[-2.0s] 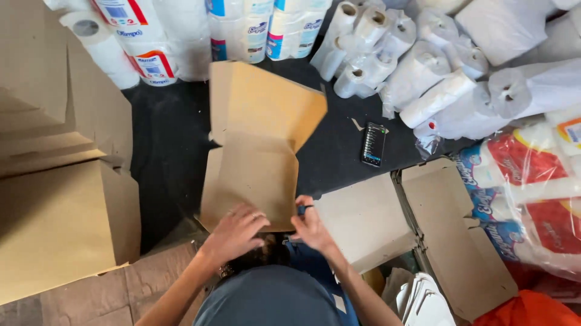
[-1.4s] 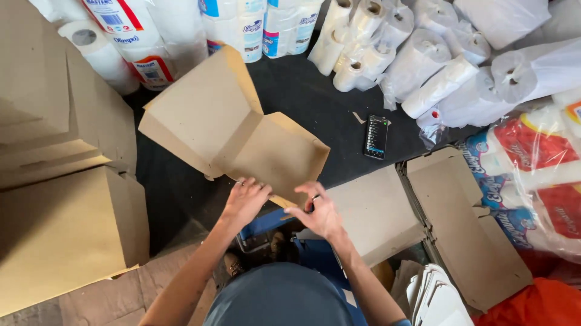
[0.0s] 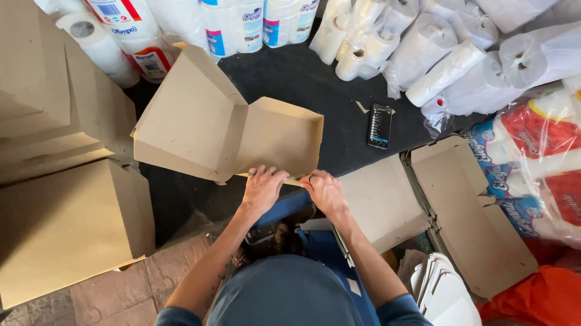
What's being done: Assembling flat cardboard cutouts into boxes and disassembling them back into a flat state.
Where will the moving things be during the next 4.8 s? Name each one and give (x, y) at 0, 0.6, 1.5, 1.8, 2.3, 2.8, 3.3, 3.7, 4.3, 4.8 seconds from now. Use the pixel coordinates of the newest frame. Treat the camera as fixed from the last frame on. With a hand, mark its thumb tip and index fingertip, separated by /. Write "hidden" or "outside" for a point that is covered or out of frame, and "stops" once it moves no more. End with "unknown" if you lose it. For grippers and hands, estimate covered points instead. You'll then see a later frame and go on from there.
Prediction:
brown cardboard box: (231, 131) (231, 131) (259, 137) (254, 138) (251, 134) (240, 118) (241, 117) (243, 116) (238, 113) (240, 109)
left hand: (282, 180)/(284, 180) (291, 182)/(290, 181) (244, 185)/(243, 185) (242, 183)/(241, 182) (231, 195)/(230, 183) (237, 204)/(238, 206) (263, 202)/(266, 196) (262, 187)/(259, 186) (253, 193)/(254, 186) (229, 204)/(225, 198)
right hand: (301, 185)/(305, 184) (300, 184)/(305, 183) (272, 186)/(272, 181) (261, 180)/(264, 180) (260, 183)/(265, 187) (271, 183)/(260, 151) (280, 201)/(282, 198) (282, 198)/(285, 198) (265, 190)/(268, 194) (291, 177)/(287, 170)

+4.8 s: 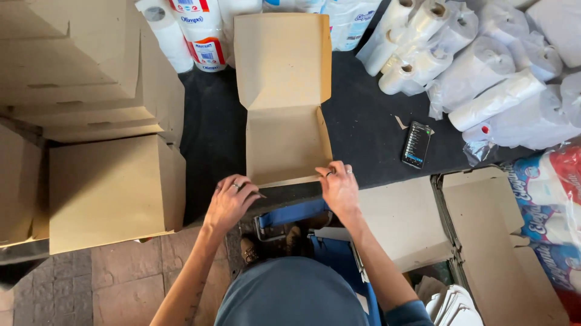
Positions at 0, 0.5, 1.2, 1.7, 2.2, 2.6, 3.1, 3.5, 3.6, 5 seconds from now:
brown cardboard box: (284, 107) (283, 105) (285, 105) (286, 106) (295, 130) (296, 145) (291, 150) (290, 151) (288, 153) (70, 204)
left hand: (258, 196)/(255, 190) (255, 187)/(253, 186) (264, 186)/(262, 187) (265, 187)/(266, 186) (261, 189)/(266, 184) (228, 167)/(237, 171) (271, 170)/(254, 168) (264, 176)/(250, 170) (267, 181)/(251, 171) (120, 248)/(57, 259)
right hand: (321, 180)/(318, 172) (273, 184)/(278, 187) (274, 189)/(277, 187) (313, 111)/(325, 92) (332, 127)/(338, 117) (363, 145)/(348, 153) (328, 170)/(336, 167) (319, 174)/(328, 172) (318, 176)/(326, 173) (205, 231)/(203, 225)

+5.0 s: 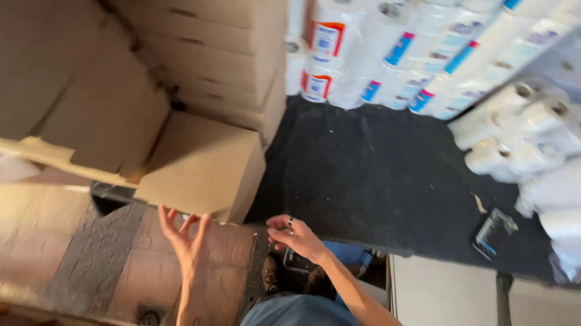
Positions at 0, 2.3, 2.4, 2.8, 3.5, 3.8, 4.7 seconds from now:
brown cardboard box: hidden outside outside outside outside (434, 163) (402, 174)
right hand: (271, 231)/(268, 225) outside outside outside (403, 204)/(395, 187) (342, 210)/(337, 196) (386, 218)/(383, 213)

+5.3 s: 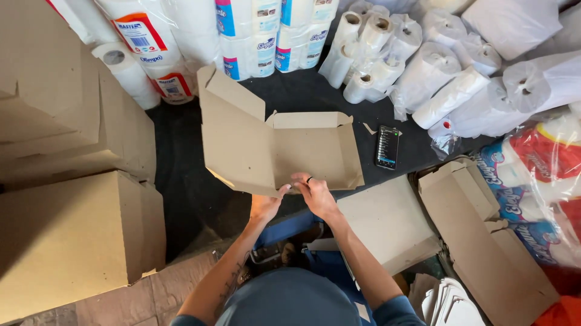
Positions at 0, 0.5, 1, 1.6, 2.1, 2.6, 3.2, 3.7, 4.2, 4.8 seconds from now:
brown cardboard box: (272, 145) (280, 147) (276, 143) (286, 153) (277, 151) (273, 152) (277, 148) (276, 153) (266, 156) (250, 149)
left hand: (288, 186)/(275, 172) (292, 189)/(284, 181) (289, 183)/(282, 180) (248, 218)/(196, 206) (218, 229)/(221, 226) (225, 209)/(224, 202) (237, 207)/(239, 198) (221, 224)/(232, 225) (275, 265)/(285, 226) (275, 209)/(270, 204)
right hand: (295, 184)/(293, 180) (304, 189)/(304, 188) (307, 188)/(299, 189) (322, 180)/(319, 180) (259, 213)/(256, 205) (244, 200)/(255, 208) (249, 201)/(257, 206) (252, 225)/(270, 225) (311, 213)/(313, 194) (294, 225)/(300, 206)

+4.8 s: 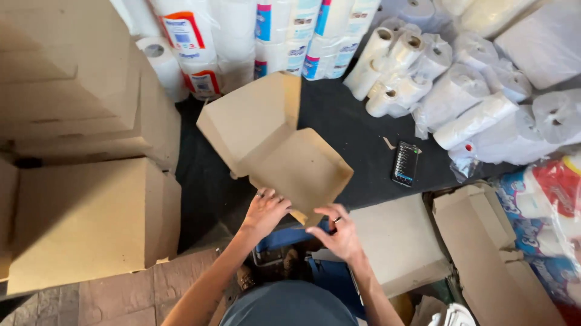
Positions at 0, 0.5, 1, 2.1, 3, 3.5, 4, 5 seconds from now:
brown cardboard box: (272, 149) (276, 146) (272, 146) (274, 144) (279, 148) (295, 157) (286, 154) (286, 151)
left hand: (290, 211)/(285, 206) (306, 207)/(305, 206) (300, 205)/(303, 198) (315, 202)/(312, 201) (275, 205)/(283, 193) (270, 199)/(265, 201) (268, 198)/(267, 200) (244, 206)/(245, 206)
right hand: (309, 229)/(316, 211) (323, 211)/(326, 210) (316, 209)/(318, 209) (322, 206)/(323, 204) (340, 204)/(341, 203) (319, 213)/(316, 207) (297, 199)/(298, 199) (293, 192)/(296, 194)

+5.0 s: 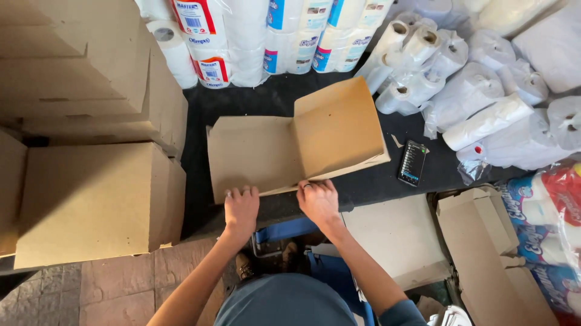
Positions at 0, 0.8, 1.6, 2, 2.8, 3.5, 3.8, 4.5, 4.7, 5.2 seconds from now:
brown cardboard box: (295, 145) (281, 140) (277, 129) stops
left hand: (250, 198)/(250, 199) (294, 203)/(290, 202) (288, 193)/(288, 193) (243, 194)/(249, 189) (244, 197)/(248, 196) (252, 197)/(252, 198) (243, 200)/(253, 196) (253, 191)/(251, 193) (254, 192)/(252, 191) (264, 196)/(264, 193)
right hand: (300, 187)/(302, 189) (310, 207)/(313, 199) (304, 195)/(304, 196) (311, 194)/(312, 193) (285, 198)/(294, 195) (271, 195)/(276, 196) (271, 195)/(276, 198) (269, 195)/(269, 194) (268, 194)/(270, 196) (299, 202)/(315, 206)

